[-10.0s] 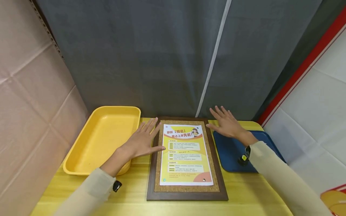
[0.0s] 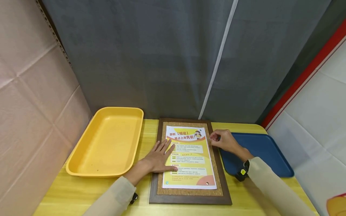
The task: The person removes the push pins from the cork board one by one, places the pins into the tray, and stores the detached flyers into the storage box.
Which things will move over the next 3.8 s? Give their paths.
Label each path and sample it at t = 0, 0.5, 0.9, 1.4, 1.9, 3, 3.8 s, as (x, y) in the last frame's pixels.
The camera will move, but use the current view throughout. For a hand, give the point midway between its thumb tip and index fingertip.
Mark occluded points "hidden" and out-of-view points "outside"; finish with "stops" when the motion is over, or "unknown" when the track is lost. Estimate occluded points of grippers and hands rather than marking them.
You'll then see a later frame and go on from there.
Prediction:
small pale push pin: (210, 139) (222, 140) (225, 142) (226, 143) (227, 143) hidden hidden
right hand: (211, 141) (223, 142) (227, 145) (228, 147) (229, 147) (214, 135) (203, 132)

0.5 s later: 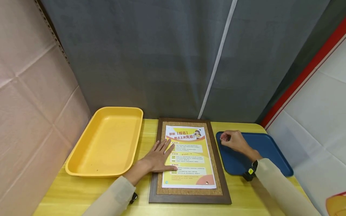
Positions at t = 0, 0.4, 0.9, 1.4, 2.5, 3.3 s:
right hand: (222, 142) (227, 144) (228, 146) (228, 146) (213, 134) (203, 131)

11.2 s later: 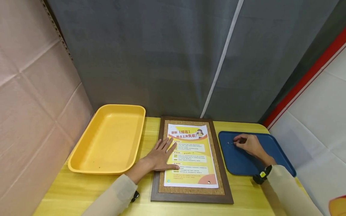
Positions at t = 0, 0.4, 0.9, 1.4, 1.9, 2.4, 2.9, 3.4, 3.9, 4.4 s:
right hand: (236, 143) (234, 141) (220, 145) (204, 156) (191, 167) (180, 177) (172, 181) (170, 183) stops

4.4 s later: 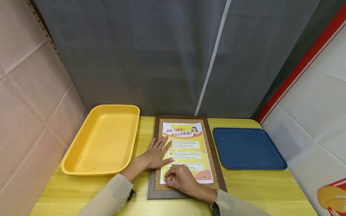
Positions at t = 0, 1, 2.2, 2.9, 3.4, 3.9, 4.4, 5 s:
small green push pin: (165, 178) (165, 178) (165, 177) (166, 176) (166, 176) (169, 174) (178, 166) (193, 156)
right hand: (166, 181) (166, 180) (166, 181) (167, 181) (166, 179) (170, 177) (178, 169) (193, 158)

